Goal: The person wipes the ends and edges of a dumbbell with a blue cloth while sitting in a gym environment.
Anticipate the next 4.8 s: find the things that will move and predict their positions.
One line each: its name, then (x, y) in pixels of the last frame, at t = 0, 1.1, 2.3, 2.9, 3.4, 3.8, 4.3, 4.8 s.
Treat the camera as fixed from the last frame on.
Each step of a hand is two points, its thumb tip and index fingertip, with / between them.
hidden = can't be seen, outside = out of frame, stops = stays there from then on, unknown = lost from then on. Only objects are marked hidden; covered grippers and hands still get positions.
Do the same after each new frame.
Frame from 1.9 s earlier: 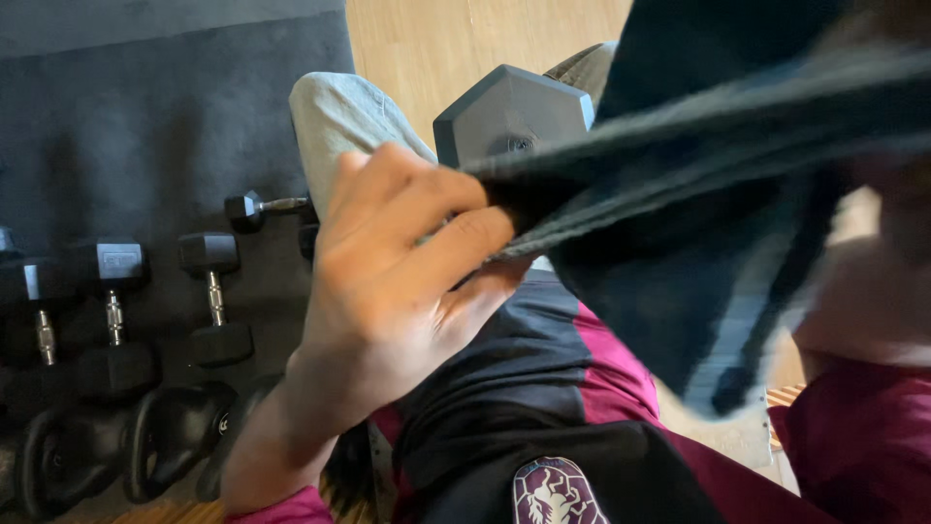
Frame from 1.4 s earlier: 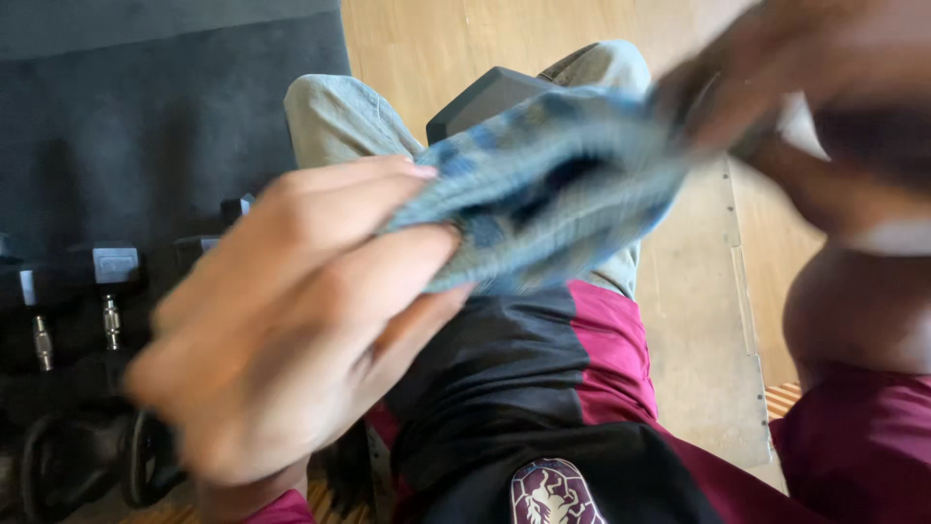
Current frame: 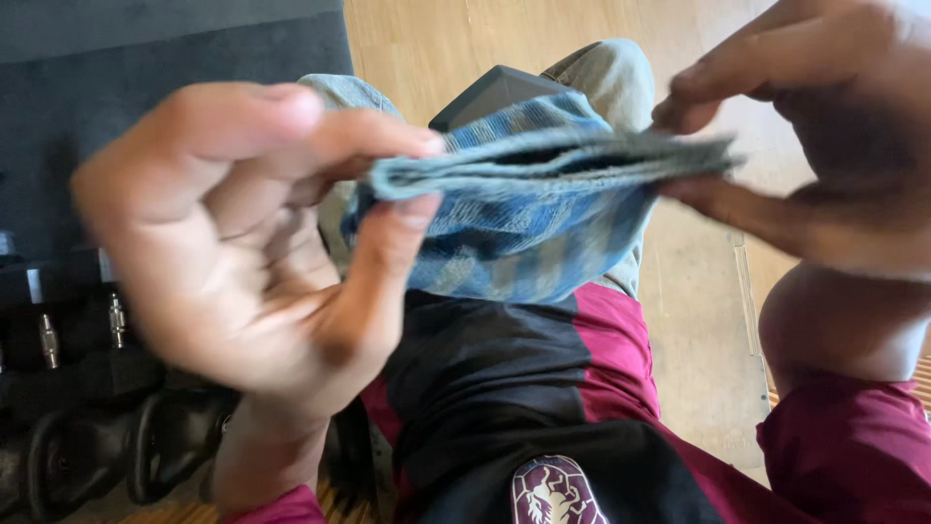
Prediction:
blue striped cloth: (524, 196) (584, 203) (553, 177) (547, 237) (535, 271) (526, 278) (546, 276) (555, 277)
left hand: (407, 176)/(278, 124) (485, 307)/(488, 237) (463, 249)/(426, 210) (457, 257)/(458, 241) (482, 302)/(455, 286) (478, 291)/(460, 303) (480, 277)/(461, 288) (456, 305)/(500, 244)
right hand: (662, 185)/(695, 75) (707, 190)/(749, 99) (634, 177)/(688, 113) (620, 264)/(615, 140) (615, 289)/(619, 268) (615, 285)/(583, 278) (621, 291)/(669, 278) (658, 255)/(721, 226)

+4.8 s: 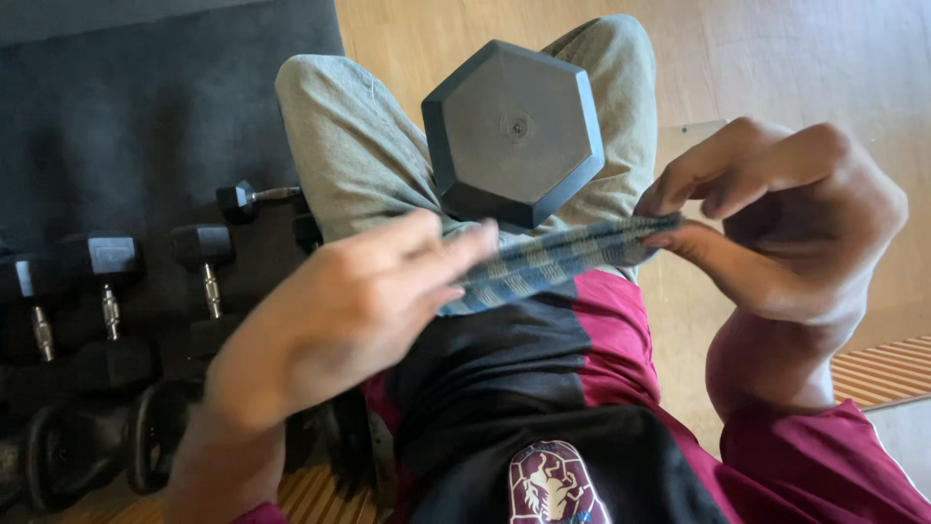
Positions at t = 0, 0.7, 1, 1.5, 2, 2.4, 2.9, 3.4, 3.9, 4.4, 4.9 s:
blue striped cloth: (550, 262) (554, 269) (727, 164) (536, 105) (541, 120) (567, 91) (502, 85) (509, 74) (508, 101) (466, 115) (533, 121)
large black hex dumbbell: (514, 134) (514, 134) (514, 134) (486, 134) (494, 128) (510, 132) (498, 137) (478, 141) (487, 141) (485, 137) (491, 128)
left hand: (448, 292)/(492, 228) (525, 266)/(459, 284) (509, 219)/(504, 208) (476, 48)/(482, 9) (468, 59)/(487, 37) (480, 84)/(494, 32) (413, 99)/(433, 65) (406, 121)/(445, 99) (410, 115)/(480, 103) (405, 125)/(422, 101) (414, 103)/(455, 106)
right hand: (658, 237)/(725, 205) (618, 290)/(642, 276) (900, 141)/(854, 95) (532, 202)/(494, 143) (548, 185)/(537, 118) (580, 72)/(534, 48) (473, 99)/(480, 15) (431, 231)/(408, 183) (460, 236)/(405, 186) (426, 210)/(400, 101) (482, 202)/(482, 116)

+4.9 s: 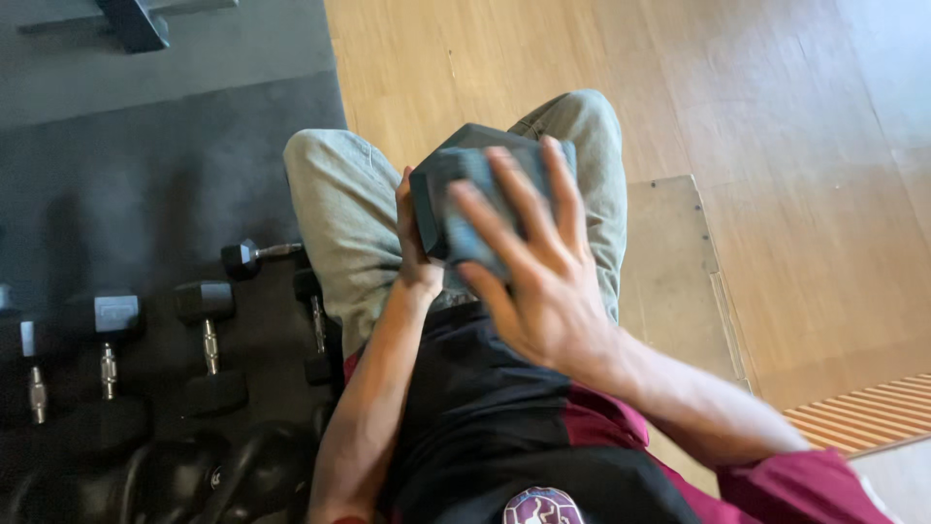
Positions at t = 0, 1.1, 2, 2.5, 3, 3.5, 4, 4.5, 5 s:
blue striped cloth: (502, 196) (547, 164) (437, 179) (432, 140) (416, 222) (426, 300) (445, 280) (441, 291) (459, 317)
large black hex dumbbell: (473, 196) (486, 194) (509, 197) (459, 200) stops
left hand: (407, 175)/(442, 177) (399, 236)/(424, 234) (416, 200)/(432, 217) (393, 191)/(404, 219) (370, 249)/(360, 249) (431, 287)/(368, 280) (401, 297)/(370, 289) (404, 333)/(342, 325) (414, 349)/(338, 366)
right hand: (463, 262)/(460, 194) (544, 157)/(520, 129) (399, 186)/(451, 162) (412, 152)/(405, 155) (487, 253)/(435, 68) (496, 226)/(458, 237) (514, 280)/(526, 255) (529, 302)/(546, 276) (541, 301)/(591, 289)

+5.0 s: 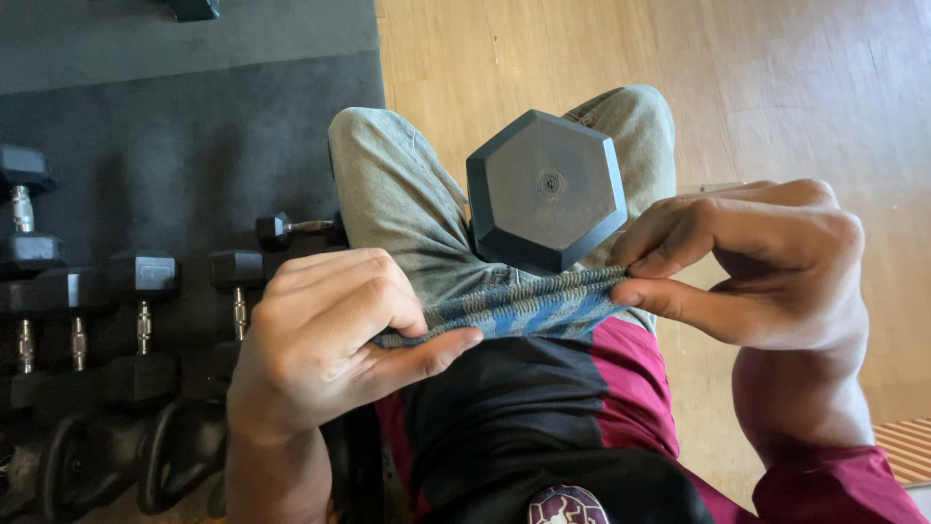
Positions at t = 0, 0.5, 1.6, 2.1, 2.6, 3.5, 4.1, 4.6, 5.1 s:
blue striped cloth: (524, 306) (530, 318) (549, 311) (330, 190) (474, 160) (482, 270) (482, 162) (503, 129) (491, 132)
large black hex dumbbell: (547, 189) (547, 189) (547, 189) (547, 189) (545, 195) (552, 196) (555, 194) (550, 191) (568, 186)
left hand: (479, 334)/(400, 343) (474, 331)/(440, 334) (489, 327)/(519, 282) (286, 218)/(272, 133) (460, 196)/(459, 139) (407, 289)/(459, 215) (471, 161)/(490, 122) (507, 101)/(556, 89) (473, 121)/(510, 118)
right hand: (608, 298)/(664, 290) (610, 302)/(654, 272) (591, 303)/(585, 262) (641, 150)/(614, 116) (588, 168)/(566, 117) (592, 171)/(570, 116) (589, 177)/(570, 121) (586, 176)/(573, 123) (601, 175)/(616, 105)

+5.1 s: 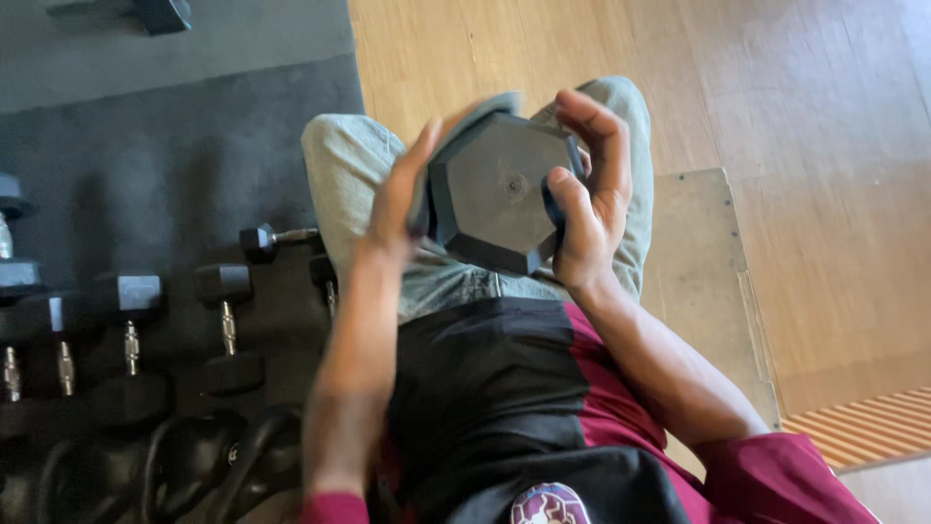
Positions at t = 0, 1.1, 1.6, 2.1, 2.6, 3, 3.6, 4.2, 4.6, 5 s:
blue striped cloth: (454, 134) (594, 192) (585, 166) (567, 129) (589, 209) (574, 125) (592, 171) (551, 157) (552, 138) (536, 134)
large black hex dumbbell: (506, 191) (532, 188) (537, 191) (542, 188) (536, 190) (549, 184) (551, 151) (504, 130) (499, 127) (491, 135)
left hand: (433, 125)/(473, 119) (547, 112)/(522, 96) (525, 102)/(493, 48) (534, 96)/(515, 67) (572, 112)/(543, 120) (577, 263)/(609, 154) (586, 170)/(590, 98) (523, 58)/(524, 41) (504, 63)/(511, 40) (494, 68)/(498, 48)
right hand: (558, 174)/(571, 101) (625, 199)/(588, 124) (591, 132)/(537, 116) (525, 96)/(514, 117) (619, 178)/(586, 118) (560, 69)/(530, 111) (616, 181)/(613, 124) (542, 186)/(578, 112) (502, 187)/(573, 93) (449, 227)/(556, 70)

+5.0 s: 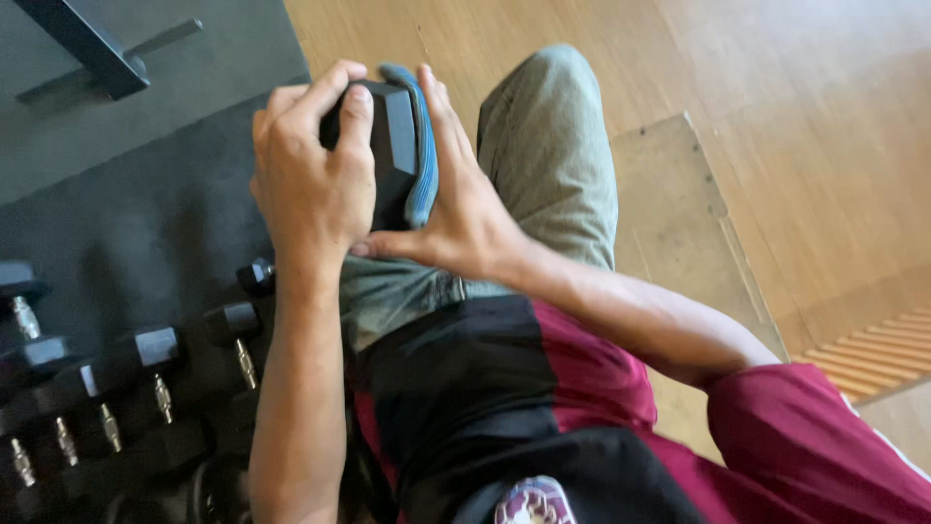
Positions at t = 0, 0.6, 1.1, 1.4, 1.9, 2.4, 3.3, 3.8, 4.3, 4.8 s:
blue striped cloth: (423, 146) (414, 231) (408, 222) (413, 154) (453, 156) (434, 220) (428, 239) (332, 223) (353, 168) (394, 185)
large black hex dumbbell: (378, 157) (386, 167) (376, 167) (369, 167) (393, 163) (377, 218) (379, 259) (321, 257) (357, 233) (389, 247)
left hand: (358, 94)/(364, 69) (353, 100)/(363, 74) (334, 107)/(345, 77) (333, 113)/(349, 84) (430, 263)/(370, 82) (425, 283)/(367, 142) (426, 312)/(358, 199) (381, 300)/(274, 208) (406, 278)/(316, 170) (419, 316)/(375, 183)
right hand: (359, 256)/(429, 77) (371, 349)/(441, 176) (361, 333)/(426, 180) (358, 270)/(393, 74) (390, 245)/(440, 85) (422, 252)/(416, 150) (399, 319)/(388, 182) (308, 293)/(295, 161) (351, 175)/(319, 135) (362, 134)/(340, 195)

